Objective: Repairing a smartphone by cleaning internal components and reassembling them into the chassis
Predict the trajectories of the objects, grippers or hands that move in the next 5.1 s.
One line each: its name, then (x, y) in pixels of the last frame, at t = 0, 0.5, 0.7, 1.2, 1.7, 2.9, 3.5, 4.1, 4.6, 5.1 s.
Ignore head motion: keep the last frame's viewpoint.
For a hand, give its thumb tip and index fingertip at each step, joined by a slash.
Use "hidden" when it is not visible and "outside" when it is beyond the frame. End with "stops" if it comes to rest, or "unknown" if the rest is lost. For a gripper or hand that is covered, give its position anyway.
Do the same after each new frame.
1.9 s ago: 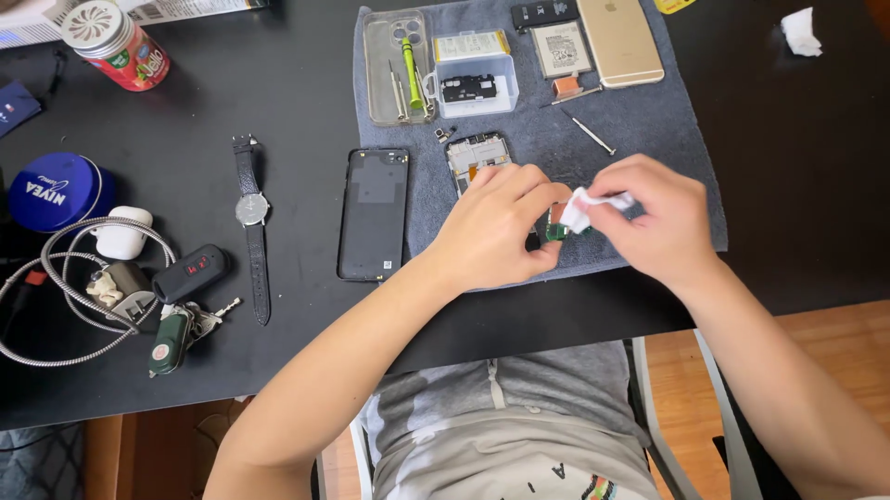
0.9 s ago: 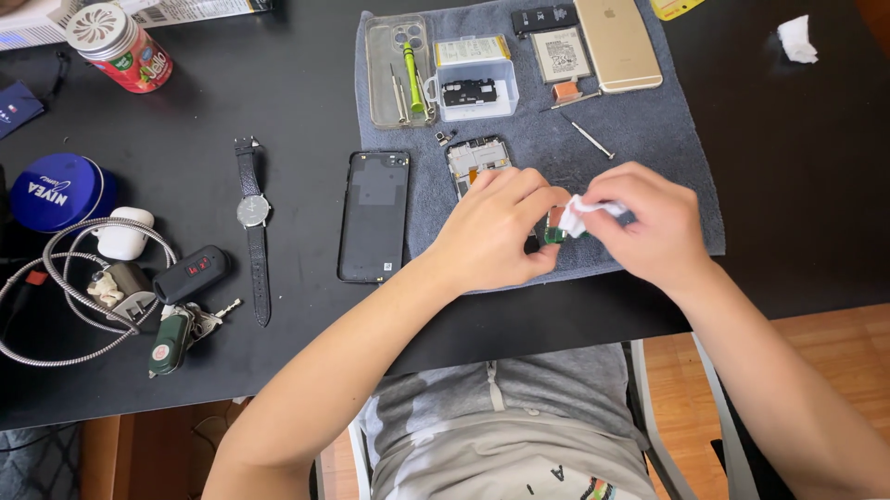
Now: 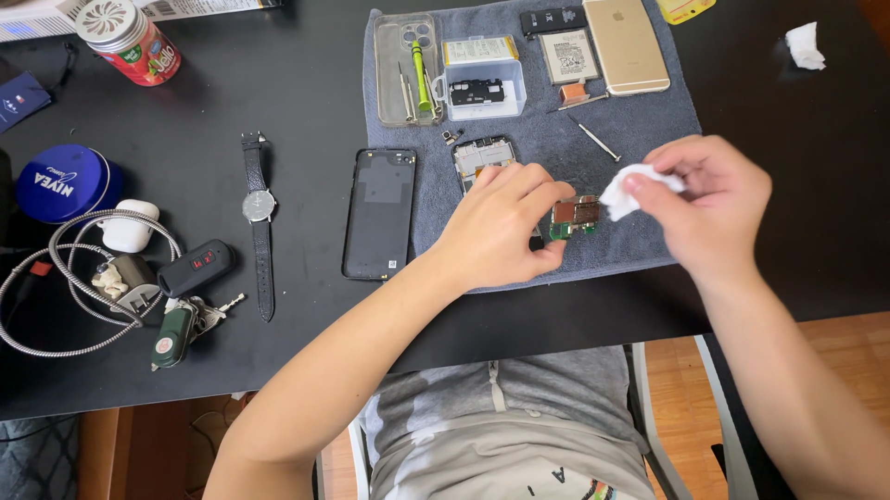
green circuit board with copper shield: (574, 217) (563, 215) (544, 182) (490, 128) (521, 128) (494, 127) (484, 115) (483, 174) (503, 123) (485, 152)
white cleaning tissue: (630, 189) (593, 211) (606, 194) (622, 174) (635, 166) stops
left hand: (552, 242)/(569, 196) (550, 237)/(566, 200) (530, 212)/(542, 178) (483, 162)/(478, 117) (512, 168)/(501, 103) (477, 156)/(473, 103) (462, 118)/(468, 129) (475, 149)/(471, 165) (465, 126)/(464, 132) (430, 142)/(442, 140)
right hand: (628, 178)/(654, 170) (590, 200)/(607, 200) (608, 183)/(618, 181) (634, 169)/(658, 125) (554, 181)/(560, 128) (507, 143)/(501, 96) (485, 153)/(505, 105) (508, 171)/(473, 135) (528, 150)/(523, 102) (514, 175)/(503, 133)

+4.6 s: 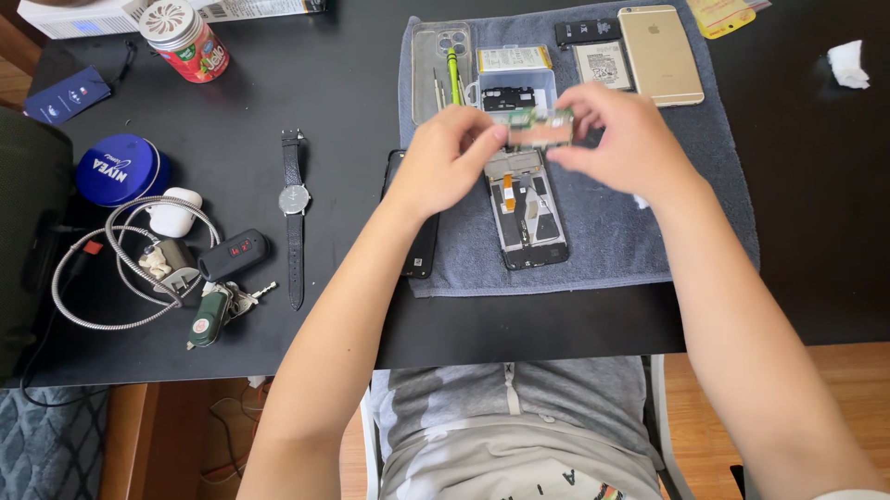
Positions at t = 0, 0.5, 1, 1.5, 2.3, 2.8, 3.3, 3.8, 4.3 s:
green circuit board with copper shield: (537, 129) (516, 158) (514, 161) stops
left hand: (500, 131)/(498, 136) (462, 145)/(474, 144) (480, 166)/(483, 159) (497, 177)/(494, 158) (499, 173)/(499, 160) (484, 157)/(488, 152) (483, 165)/(486, 161) (488, 170)/(491, 159) (491, 168)/(495, 150)
right hand: (560, 157)/(558, 110) (543, 181)/(535, 139) (539, 179)/(531, 147) (538, 176)/(529, 147) (541, 156)/(541, 160) (540, 153)/(543, 164) (536, 165)/(539, 171) (531, 168)/(536, 172) (535, 167)/(529, 164)

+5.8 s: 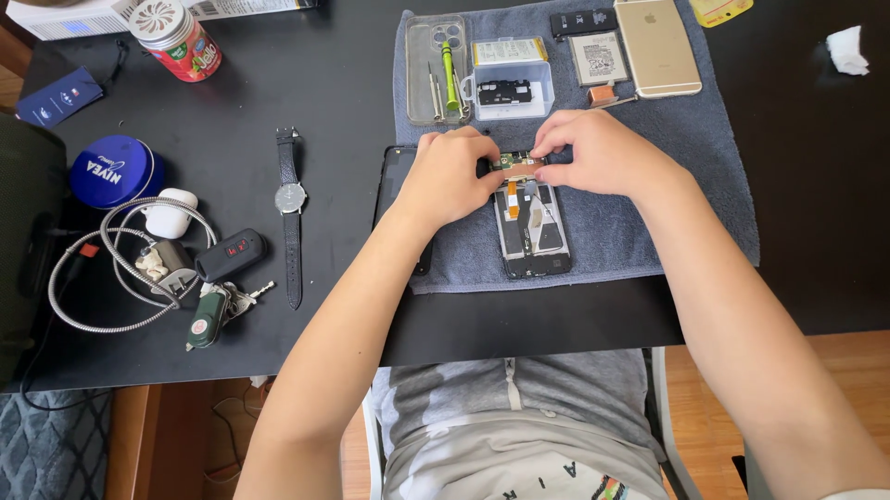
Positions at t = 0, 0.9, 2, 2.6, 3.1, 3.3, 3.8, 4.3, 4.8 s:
white cleaning tissue: (655, 172) (655, 172) (655, 172) (666, 180) (589, 200) (583, 192) (591, 183) (604, 191) (605, 199)
small camera module: hidden (476, 137) hidden (513, 159) hidden hidden hidden hidden hidden
left hand: (497, 176)/(499, 163) (456, 148)/(472, 131) (479, 149)/(469, 142) (505, 172)/(505, 162) (557, 184)/(553, 189) (564, 185)/(563, 187) (579, 194)/(581, 177) (571, 186)/(591, 177) (573, 189)/(584, 183)
right hand: (541, 175)/(535, 161) (547, 147)/(541, 132) (615, 156)/(622, 126) (653, 206)/(636, 177) (589, 198)/(573, 201) (586, 182)/(570, 189) (576, 188)/(565, 171) (576, 191)/(579, 181) (582, 189)/(585, 198)

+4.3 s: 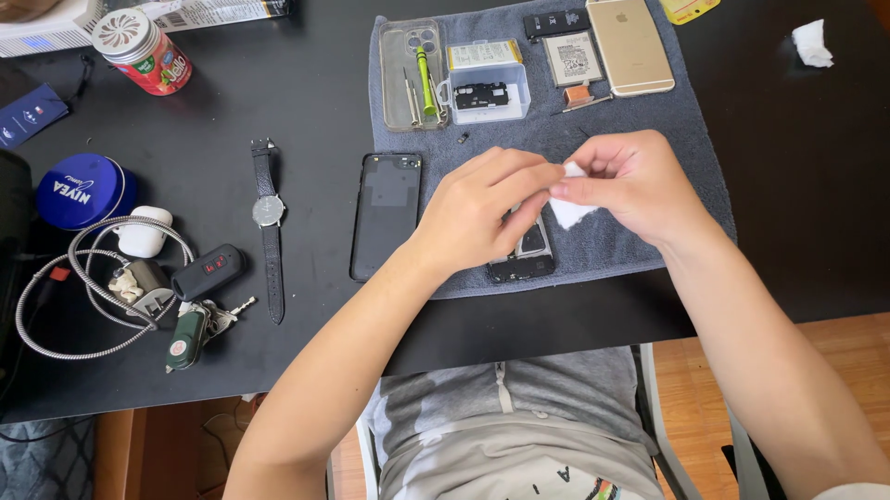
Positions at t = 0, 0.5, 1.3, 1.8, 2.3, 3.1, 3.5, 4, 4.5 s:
white cleaning tissue: (570, 199) (574, 205) (562, 180) (562, 179) (557, 181) (556, 182) (559, 182) (562, 185) (565, 187)
left hand: (546, 188)/(565, 179) (548, 191)/(559, 185) (537, 179)/(535, 185) (537, 180)/(537, 184) (532, 176)/(534, 182) (540, 181)/(542, 175) (542, 181)/(542, 177) (546, 185)/(546, 182) (547, 188)/(546, 186)
right hand: (554, 192)/(557, 182) (560, 190)/(563, 199) (566, 175)/(565, 160) (565, 176)/(568, 158) (561, 170)/(559, 160) (550, 186)/(558, 169) (552, 188)/(561, 171) (553, 192)/(563, 173) (553, 195)/(562, 181)

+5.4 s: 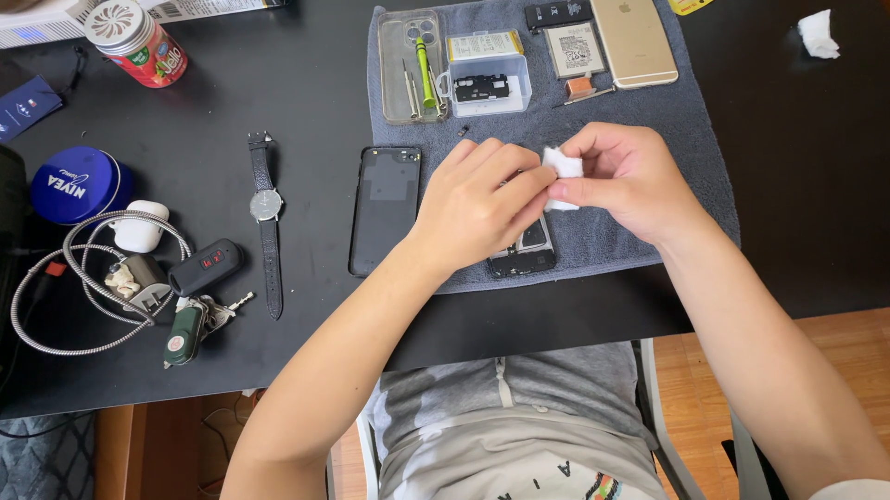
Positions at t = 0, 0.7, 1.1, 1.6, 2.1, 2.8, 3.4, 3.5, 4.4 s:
white cleaning tissue: (562, 178) (564, 180) (567, 174) (592, 162) (598, 156) (608, 147) stops
small camera module: hidden hidden hidden (482, 115) (486, 122) (484, 127) (479, 133) (480, 134) (476, 152)
left hand: (549, 184)/(547, 180) (549, 184)/(546, 182) (544, 179)/(543, 178) (475, 125)/(478, 123) (484, 133)/(486, 125) (478, 138)/(486, 136) (470, 146)/(481, 145) (469, 146)/(479, 145) (446, 137)/(455, 142)
right hand: (553, 190)/(562, 174) (555, 190)/(566, 176) (562, 178)/(567, 168) (593, 153)/(594, 144) (513, 133)/(498, 118) (493, 137)/(486, 120) (488, 139)/(478, 127) (488, 139)/(476, 127) (487, 154)/(479, 149)

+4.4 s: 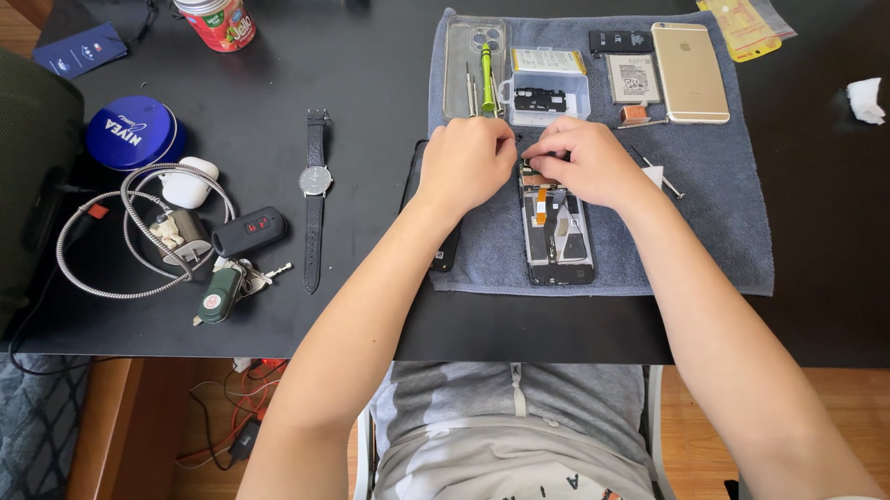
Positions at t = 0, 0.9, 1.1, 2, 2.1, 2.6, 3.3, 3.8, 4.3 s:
left hand: (503, 141)/(509, 147) (505, 158)/(513, 165) (503, 159)/(512, 165) (502, 159)/(509, 168) (502, 159)/(513, 168) (503, 163)/(521, 174) (501, 160)/(518, 169) (506, 168)/(517, 179) (509, 172)/(522, 183)
right hand: (537, 164)/(529, 157) (540, 164)/(534, 158) (536, 169)/(533, 164) (539, 167)/(534, 162) (544, 165)/(535, 161) (547, 168)/(533, 176) (547, 171)/(537, 182) (561, 163)/(545, 169) (569, 154)/(554, 158)

